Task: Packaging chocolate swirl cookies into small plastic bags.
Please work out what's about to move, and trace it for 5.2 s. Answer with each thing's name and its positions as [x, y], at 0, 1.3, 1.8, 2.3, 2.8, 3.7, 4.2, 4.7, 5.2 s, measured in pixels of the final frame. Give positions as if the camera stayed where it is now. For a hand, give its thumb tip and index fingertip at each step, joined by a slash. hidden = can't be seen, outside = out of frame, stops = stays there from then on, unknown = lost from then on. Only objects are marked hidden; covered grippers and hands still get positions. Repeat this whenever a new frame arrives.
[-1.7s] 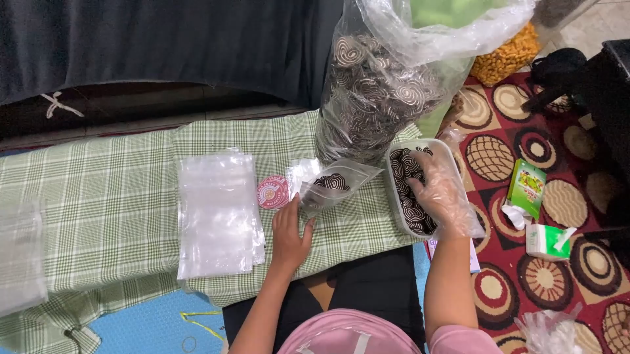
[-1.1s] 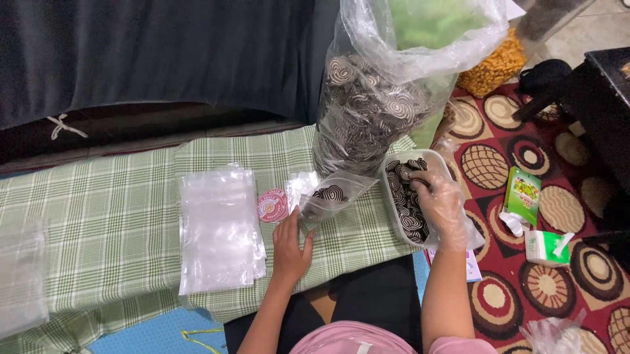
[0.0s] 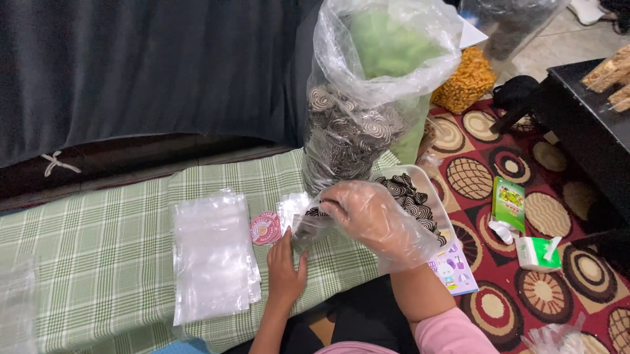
chocolate swirl cookie: hidden hidden hidden hidden [410, 217] [344, 215] [324, 220] hidden hidden
left hand: [305, 255]/[289, 229] [304, 254]/[290, 230] [293, 245]/[288, 228] stops
right hand: [320, 203]/[322, 196] [396, 233]/[390, 213] [398, 218]/[398, 209] [397, 218]/[403, 214] [403, 217]/[404, 210] [343, 214]/[339, 209] [340, 216]/[319, 208] [430, 195]/[416, 193] [395, 211]/[392, 200]

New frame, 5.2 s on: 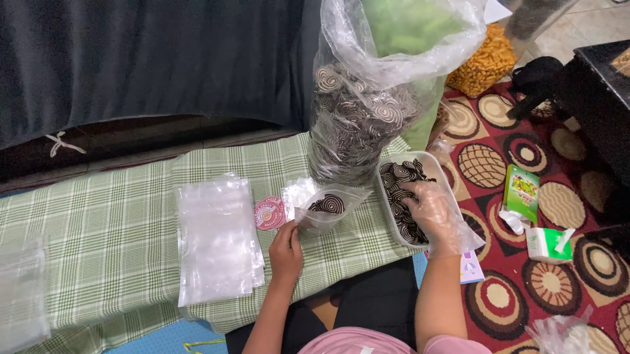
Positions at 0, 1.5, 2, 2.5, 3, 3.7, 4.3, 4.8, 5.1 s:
small clear cookie bag: [328, 206] [321, 210] [319, 210] [331, 208] [329, 207] [327, 207] [321, 211] [316, 213] [325, 207]
chocolate swirl cookie: hidden hidden hidden hidden [421, 192] [435, 190] [331, 206] [320, 209] [331, 204]
right hand: [404, 199]/[401, 187] [325, 207]/[327, 213] [324, 200]/[327, 206] [425, 177]/[416, 173] [415, 205]/[412, 188] [436, 198]/[440, 186] [343, 202]/[329, 206] [336, 211]/[321, 209] [416, 206]/[401, 197]

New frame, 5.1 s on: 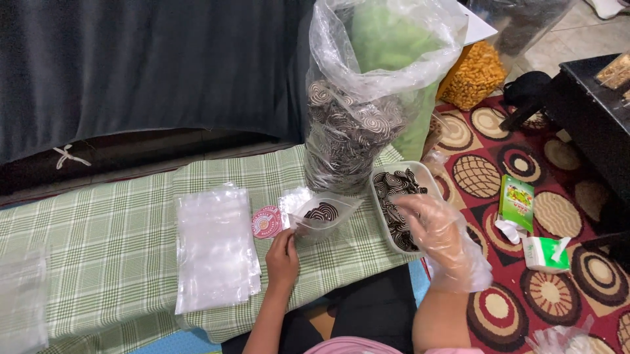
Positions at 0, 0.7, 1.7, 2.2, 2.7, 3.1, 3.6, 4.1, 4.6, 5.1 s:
chocolate swirl cookie: hidden hidden [424, 216] [401, 195] [351, 183] [335, 210] [335, 210] [335, 210] hidden hidden
chocolate swirl cookie: hidden hidden hidden hidden hidden hidden [420, 217] [368, 195] [328, 210] hidden
left hand: [291, 238]/[294, 230] [290, 237]/[294, 229] [291, 238]/[295, 231] [292, 239]/[295, 231] [293, 239]/[297, 231] [292, 239]/[296, 232] [292, 239]/[296, 231] [291, 239]/[295, 230] [313, 246]/[300, 225] [316, 244]/[303, 222]
right hand: [406, 211]/[392, 203] [397, 235]/[394, 210] [418, 219]/[414, 212] [398, 195]/[400, 191] [350, 199]/[339, 193] [413, 217]/[414, 206] [414, 224]/[409, 215] [366, 201]/[365, 199] [333, 202]/[333, 210] [327, 217]/[338, 228]

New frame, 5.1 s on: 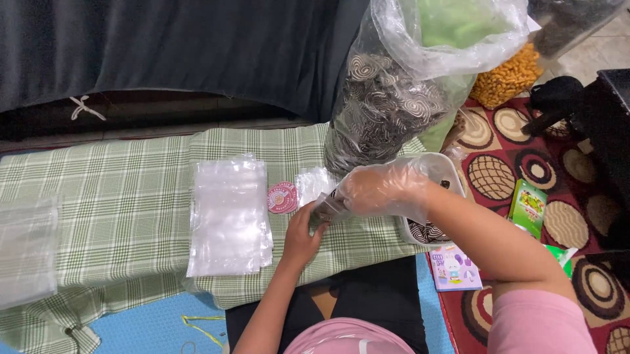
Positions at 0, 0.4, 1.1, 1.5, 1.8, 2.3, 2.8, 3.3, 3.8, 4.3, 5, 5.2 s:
small clear cookie bag: [332, 205] [332, 201] [337, 200] [343, 197] [342, 196] [341, 197] [340, 199] [340, 199] [335, 199] [328, 210] [326, 206] [328, 204]
chocolate swirl cookie: hidden hidden hidden hidden hidden [420, 201] [430, 200] [379, 185] [350, 191] hidden hidden hidden
left hand: [328, 225]/[318, 202] [329, 224]/[319, 203] [327, 223]/[320, 203] [326, 224]/[318, 204] [326, 224]/[318, 204] [324, 225]/[316, 205] [324, 224]/[317, 204] [325, 225]/[317, 204] [326, 223]/[318, 204] [345, 233]/[321, 193] [345, 217]/[332, 186] [351, 223]/[340, 185]
right hand: [350, 198]/[359, 211] [342, 200]/[330, 210] [363, 199]/[352, 190] [431, 191]/[428, 184] [412, 201]/[414, 193] [417, 207]/[414, 195] [427, 205]/[425, 197] [385, 185]/[377, 180] [359, 201]/[364, 188] [337, 231]/[351, 222] [345, 218]/[348, 216] [357, 223]/[360, 223]

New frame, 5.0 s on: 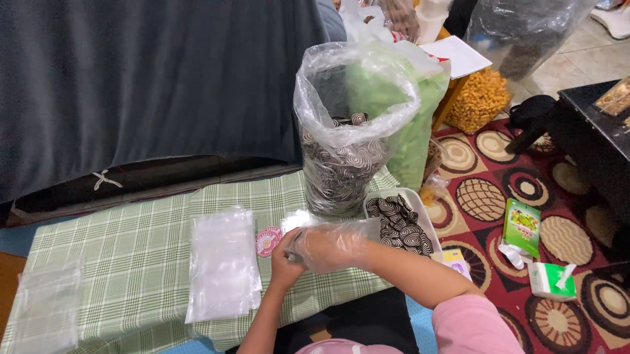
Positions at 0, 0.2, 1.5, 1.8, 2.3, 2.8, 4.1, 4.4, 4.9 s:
small clear cookie bag: [298, 249] [299, 248] [302, 246] [300, 243] [299, 246] [307, 243] [336, 271] [338, 266] [339, 261]
left hand: [319, 257]/[305, 230] [323, 262]/[311, 228] [318, 256]/[311, 232] [323, 261]/[311, 232] [321, 263]/[311, 235] [314, 262]/[308, 237] [337, 309]/[295, 261] [341, 317]/[334, 282] [344, 310]/[340, 288]
right hand: [311, 259]/[318, 257] [320, 263]/[326, 263] [322, 264]/[321, 259] [310, 246]/[306, 244] [309, 256]/[304, 257] [331, 233]/[322, 228] [354, 239]/[355, 240] [351, 237]/[348, 235] [325, 258]/[325, 241]

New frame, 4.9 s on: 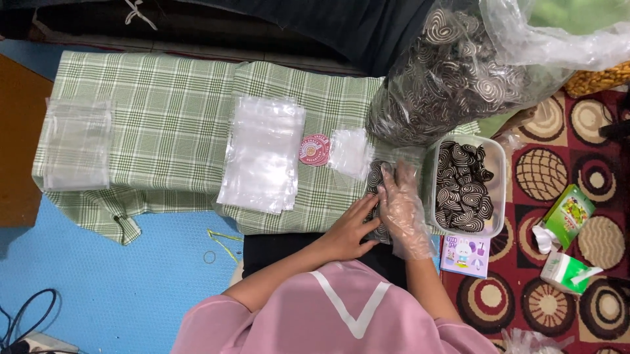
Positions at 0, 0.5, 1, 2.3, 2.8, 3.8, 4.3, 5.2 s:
tiny clear plastic sleeve: [350, 152] [350, 152] [350, 152] [339, 157] [350, 165] [265, 159] [260, 162] [302, 147]
left hand: [379, 241]/[382, 220] [369, 242]/[368, 201] [341, 175]/[349, 157] [334, 161]/[337, 148] [351, 181]/[339, 149] [274, 160]/[259, 142] [264, 160]/[266, 150] [318, 156]/[306, 139]
right hand: [381, 187]/[385, 170] [385, 179]/[386, 160] [386, 180]/[387, 160] [371, 173]/[388, 143] [362, 167]/[373, 143] [308, 169]/[308, 143] [314, 146]/[314, 145] [326, 140]/[324, 135]

